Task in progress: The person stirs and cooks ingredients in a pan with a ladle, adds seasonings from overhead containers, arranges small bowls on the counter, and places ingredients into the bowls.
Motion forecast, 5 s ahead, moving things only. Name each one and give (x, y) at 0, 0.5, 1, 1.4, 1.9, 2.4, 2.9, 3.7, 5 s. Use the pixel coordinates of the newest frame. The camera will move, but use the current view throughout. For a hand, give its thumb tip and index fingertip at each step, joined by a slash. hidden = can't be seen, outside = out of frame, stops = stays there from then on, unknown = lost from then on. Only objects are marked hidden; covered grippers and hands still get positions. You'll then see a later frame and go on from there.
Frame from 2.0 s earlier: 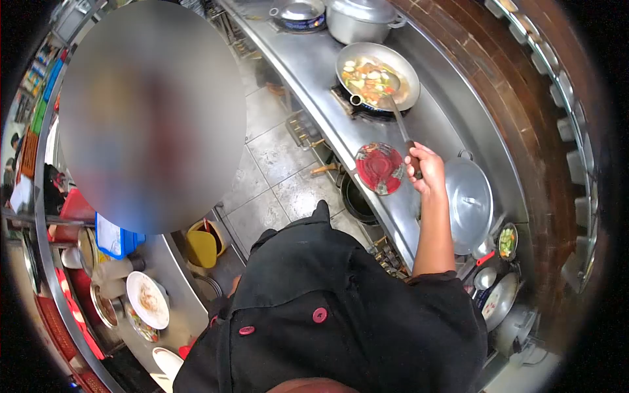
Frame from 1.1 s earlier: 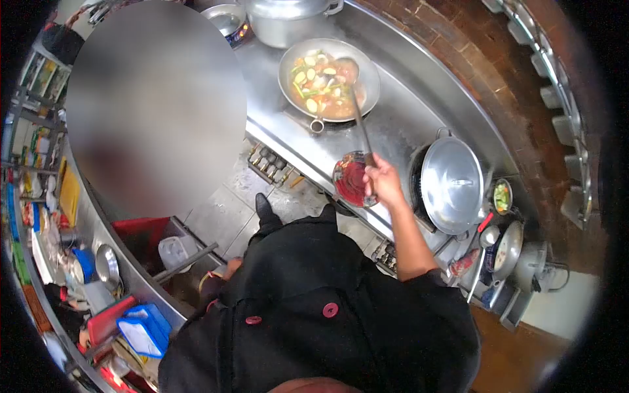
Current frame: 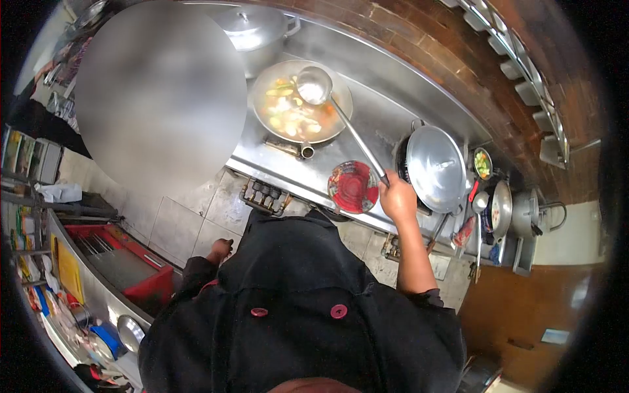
long steel ladle with wooden grip: (348, 128) (349, 127) (352, 130) (394, 154) (409, 111) (327, 139) (249, 147) (204, 133) (362, 117)
left hand: (234, 240)/(232, 246) (245, 252)/(240, 249) (242, 248)/(237, 245) (243, 235)/(240, 231) (246, 237)/(245, 237) (241, 246)/(239, 249) (289, 161)/(295, 167) (204, 154)/(212, 157) (218, 153)/(219, 159)
right hand: (382, 182)/(388, 171) (382, 174)/(384, 159) (383, 175)/(386, 161) (419, 184)/(420, 169) (526, 223)/(522, 193) (578, 252)/(585, 226) (581, 259)/(585, 226) (595, 247)/(598, 203) (396, 176)/(399, 161)

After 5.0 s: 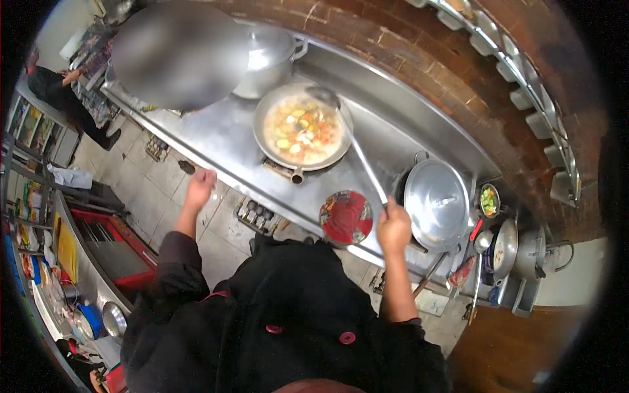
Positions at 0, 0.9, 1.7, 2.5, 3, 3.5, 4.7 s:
long steel ladle with wooden grip: (356, 147) (339, 163) stops
small seasoning spoon: hidden hidden hidden hidden outside outside (268, 44)
left hand: (213, 169)/(214, 175) outside outside outside outside outside (243, 25)/(247, 31)
right hand: (385, 211)/(390, 196) (368, 237)/(383, 234) (370, 266)/(378, 266) (362, 272)/(370, 272) (354, 287)/(358, 290) (356, 281)/(360, 282) (347, 288)/(353, 289)

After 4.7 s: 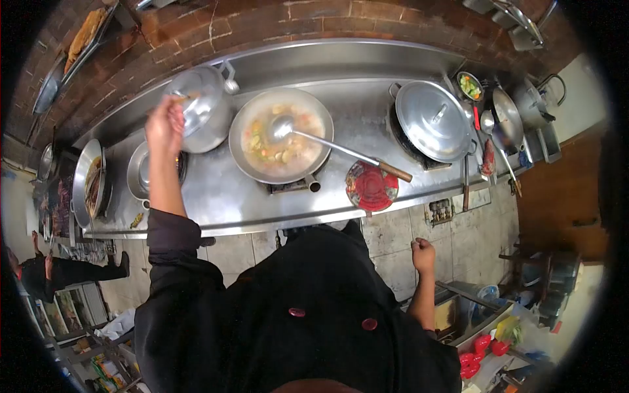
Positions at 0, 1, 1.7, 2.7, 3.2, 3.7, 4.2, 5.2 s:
second long steel ladle: (466, 179) (479, 168) (493, 178) (525, 157) (497, 144) (478, 136) (517, 176) (497, 170)
round red patterned pot holder: (371, 186) (374, 182) (381, 175) (414, 112) (379, 83) (367, 103) (412, 101) (418, 202)
large aluminium wok lid: (432, 121) (432, 121) (432, 121) (435, 123) (424, 84) (414, 103) (447, 113) (437, 126)
left hand: (165, 94)/(174, 96) (401, 208)/(401, 190) (418, 182)/(415, 185) (447, 113)/(438, 103) (429, 80)/(430, 79) (418, 100)/(418, 100) (449, 97)/(441, 93) (479, 193)/(467, 193)
right hand: (413, 240)/(417, 237) (471, 196)/(472, 197) (484, 223)/(483, 223) (505, 217)/(504, 216) (494, 188)/(495, 177) (482, 175)/(480, 162) (506, 228)/(510, 217) (491, 204)/(487, 204)

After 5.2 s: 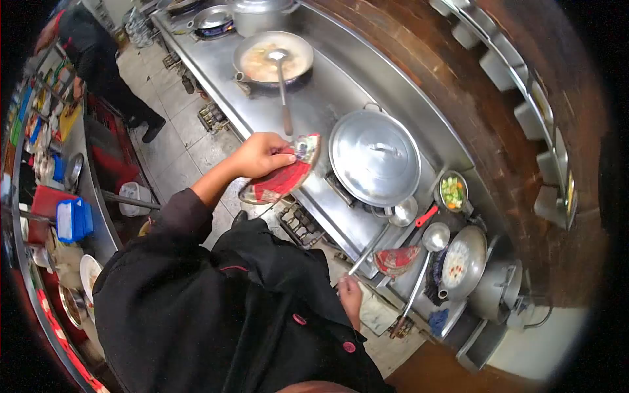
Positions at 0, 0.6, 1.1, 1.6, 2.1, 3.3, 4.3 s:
second long steel ladle: (375, 241) (343, 241) hidden hidden hidden hidden hidden
round red patterned pot holder: (282, 172) (250, 136) stops
small red bowl: hidden hidden (192, 373) (192, 373) hidden (192, 370) (126, 261)
small red bowl: hidden hidden (175, 377) (175, 377) hidden (174, 377) (108, 234)
small red bowl: hidden hidden (143, 334) (143, 334) (143, 334) (149, 318) (174, 190)
small red bowl: hidden hidden (135, 343) (135, 343) hidden (134, 341) (148, 159)
left hand: (292, 157)/(287, 152) (239, 205)/(241, 200) (192, 216)/(199, 230) (35, 189)/(40, 196) (54, 305)/(57, 302) (184, 376)/(186, 373) (115, 254)/(113, 248)
right hand: (342, 278)/(342, 277) (256, 221)/(259, 231) (194, 212)/(203, 219) (56, 305)/(53, 293) (138, 378)/(137, 378) (140, 334)/(137, 334) (155, 174)/(157, 168)

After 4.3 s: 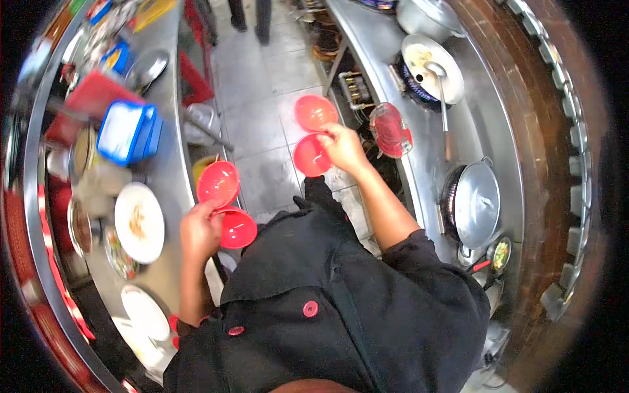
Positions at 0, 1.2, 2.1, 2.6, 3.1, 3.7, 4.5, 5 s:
small red bowl: (236, 228) (360, 40) (369, 21) stops
small red bowl: (218, 184) (374, 27) (388, 23) stops
small red bowl: (313, 155) (360, 18) stops
small red bowl: (316, 113) (391, 18) stops
small red bowl: (206, 325) (206, 325) (206, 325) (206, 325) (206, 325) (193, 267) (386, 47) (383, 42)
small red bowl: (182, 328) (182, 328) (182, 328) (182, 328) (182, 328) (183, 325) (280, 79) (325, 41)
small red bowl: (185, 347) (185, 347) (185, 347) (185, 347) (181, 348) (183, 322) (267, 85) (321, 41)
left hand: (218, 212)/(216, 202) (362, 31)/(364, 32) (335, 48)/(339, 47) (239, 171)/(229, 163) (188, 347)/(175, 342) (190, 338)/(189, 338) (264, 82)/(268, 77) (311, 35)/(315, 34)
right hand: (319, 135)/(320, 128) (384, 41)/(385, 43) (382, 61)/(381, 65) (290, 90)/(286, 91) (216, 283)/(202, 285) (209, 265)/(203, 259) (377, 49)/(379, 52) (379, 47)/(381, 49)

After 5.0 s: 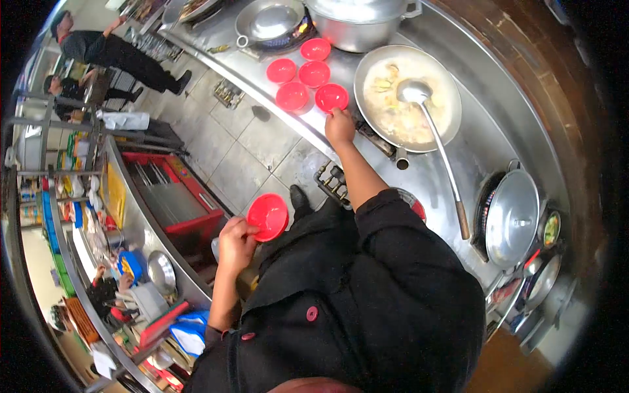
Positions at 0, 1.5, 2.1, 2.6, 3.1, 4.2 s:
long steel ladle with wooden grip: (442, 157) (442, 157) (463, 151) (475, 155) (468, 168) (474, 162)
small red bowl: (270, 219) (311, 111) stops
small red bowl: (266, 216) (341, 129) stops
left hand: (253, 232)/(255, 228) (318, 165)/(316, 163) (329, 184)/(321, 185) (342, 190)/(333, 189) (342, 201)/(338, 199) (301, 218)/(298, 228)
right hand: (330, 113)/(335, 109) (408, 196)/(410, 193) (466, 216)/(472, 212) (477, 219)/(485, 205) (482, 237)/(490, 218) (492, 233)/(493, 216)

